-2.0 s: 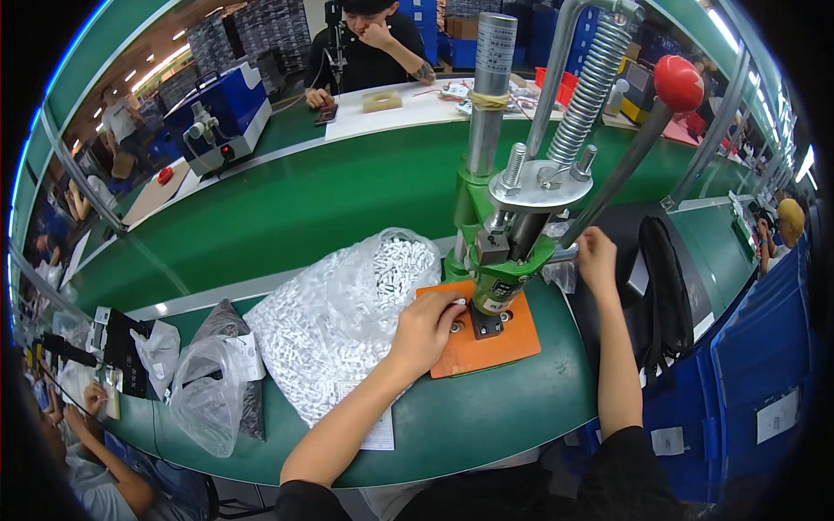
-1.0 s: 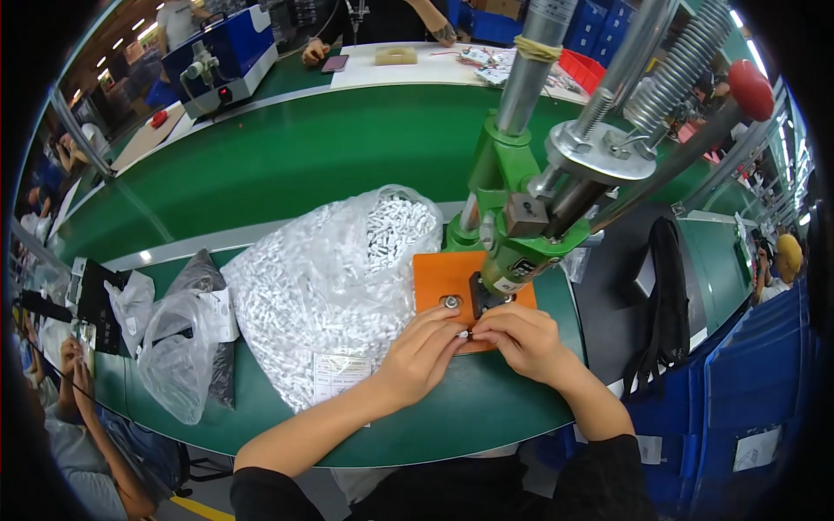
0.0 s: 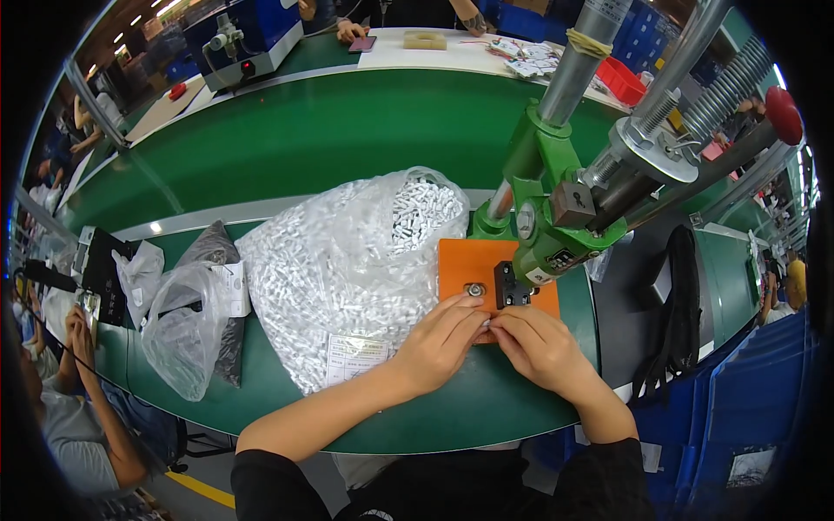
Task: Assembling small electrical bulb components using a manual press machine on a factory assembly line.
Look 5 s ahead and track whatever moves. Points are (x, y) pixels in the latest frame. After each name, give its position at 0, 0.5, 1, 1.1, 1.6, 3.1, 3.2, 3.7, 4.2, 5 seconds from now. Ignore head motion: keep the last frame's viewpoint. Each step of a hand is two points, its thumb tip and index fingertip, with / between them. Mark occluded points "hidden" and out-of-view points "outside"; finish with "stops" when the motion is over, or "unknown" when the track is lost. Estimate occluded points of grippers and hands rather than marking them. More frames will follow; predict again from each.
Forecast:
press lever with red ball knob: (723, 167) (723, 167) (723, 167) (723, 167) (723, 167) (723, 167) (723, 167) (742, 275) (611, 342) (733, 194)
small white plastic bulb socket: (489, 323) (483, 321) (480, 319) (478, 319) (485, 317) (492, 285) (496, 284) (498, 281) (499, 283) (483, 322)
left hand: (477, 328)/(484, 312) (475, 327)/(479, 310) (473, 324)/(476, 309) (473, 324)/(477, 309) (468, 320)/(481, 307) (480, 288)/(485, 277) (479, 287)/(482, 275) (471, 281)/(479, 274) (478, 284)/(485, 274) (466, 335)/(468, 331)
right hand: (501, 331)/(501, 322) (500, 330)/(495, 317) (498, 330)/(492, 308) (500, 329)/(495, 311) (492, 330)/(496, 306) (600, 257)/(598, 267) (624, 251)/(627, 240) (776, 297)/(744, 294) (576, 391)/(586, 405) (729, 184)/(715, 160)

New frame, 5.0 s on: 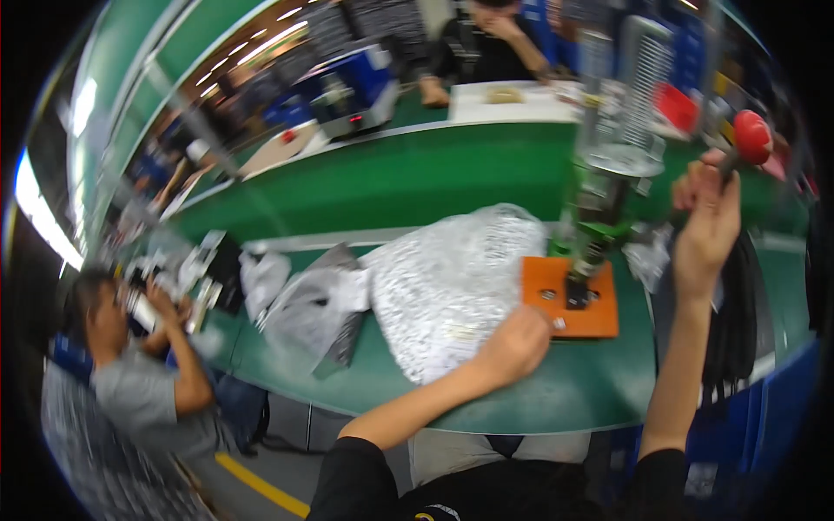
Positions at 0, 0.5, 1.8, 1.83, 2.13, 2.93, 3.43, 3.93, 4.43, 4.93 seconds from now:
press lever with red ball knob: (714, 180) (698, 161) stops
small white plastic bulb socket: (558, 323) (301, 387) hidden hidden hidden hidden hidden hidden hidden hidden
left hand: (544, 335)/(545, 329) (302, 394)/(301, 393) (334, 298)/(330, 294) (335, 297)/(330, 293) (329, 298)/(328, 296) (298, 294)/(297, 287) (463, 254)/(464, 247) (464, 268)/(466, 259) (462, 266)/(464, 265) (474, 276)/(473, 263)
right hand: (715, 174)/(704, 159) (703, 156)/(688, 134) (746, 248)/(756, 239) (735, 273)/(747, 272) (505, 273)/(497, 267) (505, 271)/(501, 269) (506, 255)/(502, 246) (482, 266)/(473, 259) (482, 267)/(479, 264) (487, 264)/(481, 262)

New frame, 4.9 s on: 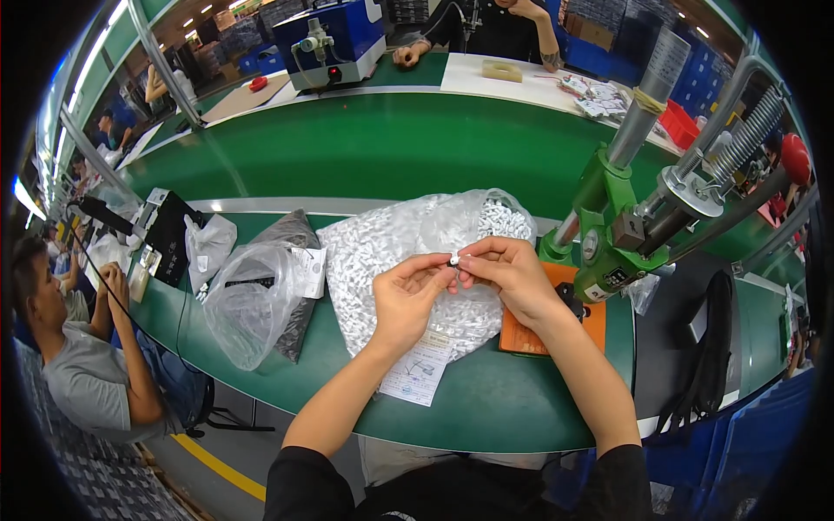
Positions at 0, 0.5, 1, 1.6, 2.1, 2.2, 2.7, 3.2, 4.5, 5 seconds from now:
small white plastic bulb socket: (455, 259) (455, 265) (461, 266) (480, 294) (501, 324) (501, 322) (509, 337) (512, 335) (509, 335) (505, 335)
left hand: (449, 271)/(450, 254) (448, 274)/(452, 255) (449, 270)/(457, 261) (466, 295)/(473, 286) (488, 323)/(499, 318) (487, 321)/(499, 316) (498, 334)/(511, 332) (501, 345)/(521, 332) (504, 344)/(520, 326) (501, 341)/(515, 319)
right hand: (467, 259)/(459, 255) (467, 266)/(458, 260) (474, 286)/(479, 249) (660, 279)/(659, 276) (646, 270)/(645, 268) (656, 260)/(655, 259) (531, 378)/(540, 375) (519, 368)/(523, 367) (528, 358)/(531, 353) (529, 357)/(531, 355)

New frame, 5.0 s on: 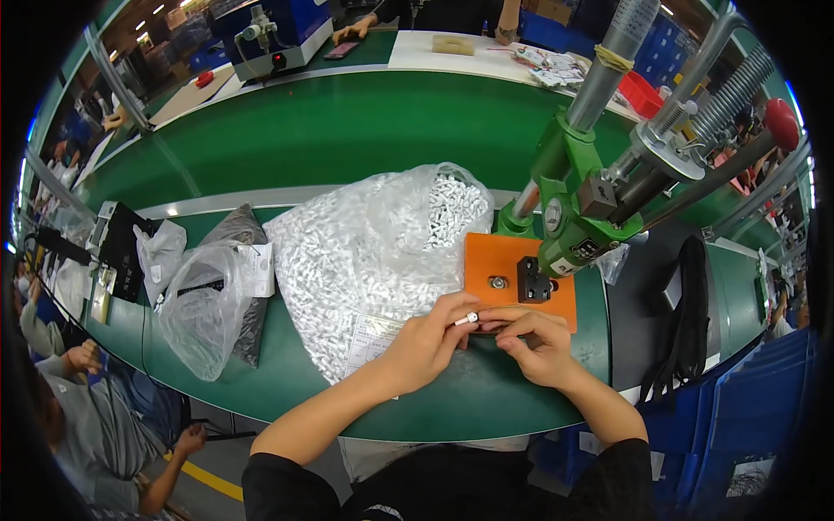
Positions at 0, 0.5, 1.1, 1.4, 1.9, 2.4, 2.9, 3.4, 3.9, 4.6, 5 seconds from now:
small white plastic bulb socket: (468, 318) (481, 328) (479, 325) (479, 323) (488, 330) (487, 335) (486, 341) (502, 302) (525, 277) stops
left hand: (464, 324)/(478, 301) (471, 335)/(481, 319) (470, 333)/(479, 315) (471, 331)/(479, 313) (470, 341)/(482, 321) (468, 357)/(487, 334) (474, 349)/(488, 331) (486, 307)/(493, 298) (510, 282)/(511, 274) (505, 284)/(517, 275) (499, 285)/(511, 274)
right hand: (496, 340)/(498, 337) (507, 338)/(502, 333) (506, 323)/(494, 318) (497, 334)/(494, 322) (495, 335)/(496, 330) (491, 357)/(496, 340) (496, 345)/(488, 339) (665, 271)/(632, 288) (643, 234)/(621, 255) (616, 236)/(601, 251) (776, 205)/(738, 131)

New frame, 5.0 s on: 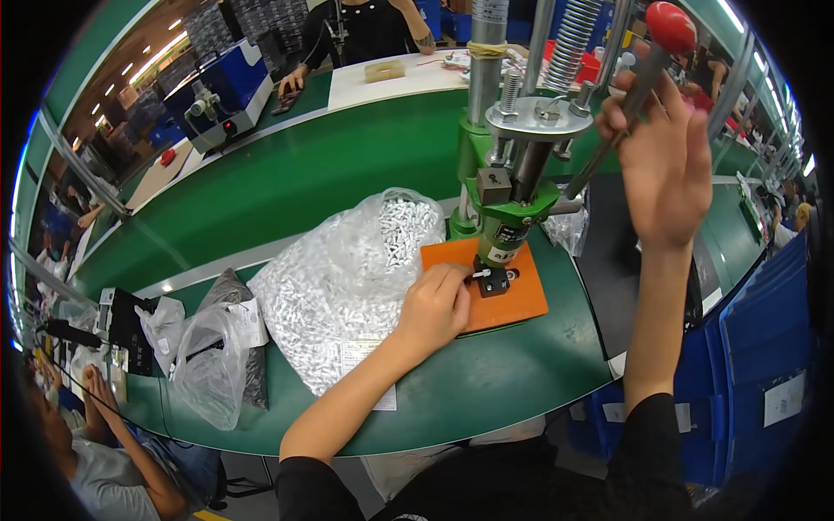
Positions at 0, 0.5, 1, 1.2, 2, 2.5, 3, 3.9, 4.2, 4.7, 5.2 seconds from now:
press lever with red ball knob: (628, 107) (598, 300) (616, 291) (645, 186) (613, 123) (618, 122) (626, 113) stops
small white plastic bulb socket: (481, 274) (481, 273) (488, 271) (483, 270) (242, 436) (183, 387) (182, 402) stops
left hand: (461, 287)/(469, 274) (464, 281)/(469, 268) (479, 280)/(475, 275) (478, 279)/(471, 274) (247, 444)/(245, 445) (186, 392)/(180, 391) (336, 336)/(339, 322) (398, 256)/(391, 256) (396, 283)/(385, 289) (392, 275)/(383, 282) (393, 273)/(380, 275)
right hand: (697, 117)/(635, 63) (575, 347)/(590, 356) (624, 343)/(625, 327) (670, 176)/(649, 168) (624, 101)/(603, 90) (623, 103)/(602, 90) (621, 103)/(602, 90) (607, 166)/(635, 139) (285, 363)/(269, 357) (239, 339)/(238, 337) (234, 340)/(234, 335)

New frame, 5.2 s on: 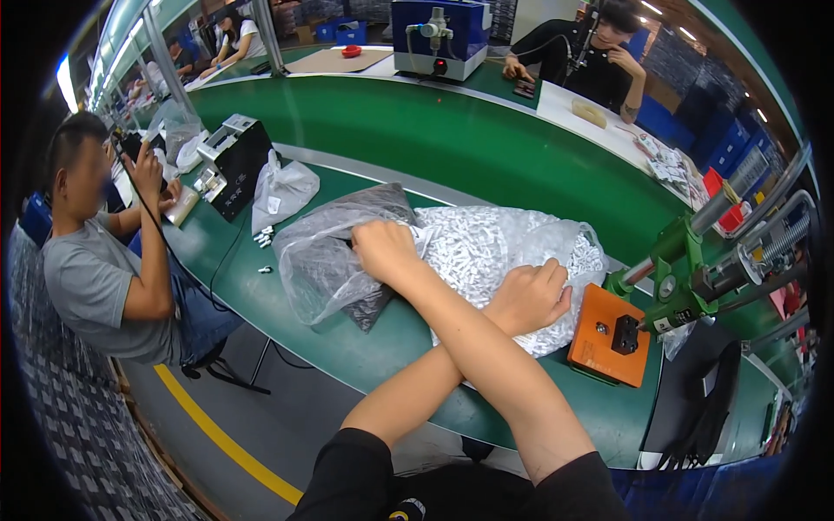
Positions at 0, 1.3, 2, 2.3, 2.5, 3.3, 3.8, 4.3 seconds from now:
left hand: (565, 289)/(557, 284) (576, 335)/(590, 328) (579, 352)/(592, 341) (579, 353)/(594, 337) (580, 355)/(598, 340) (579, 356)/(592, 343) (575, 348)/(586, 338) (569, 342)/(578, 334)
right hand: (362, 246)/(363, 242) (597, 347)/(595, 339) (595, 357)/(594, 348) (595, 355)/(594, 347) (595, 354)/(595, 350) (595, 354)/(593, 351) (608, 361)/(600, 359) (684, 329)/(680, 328)

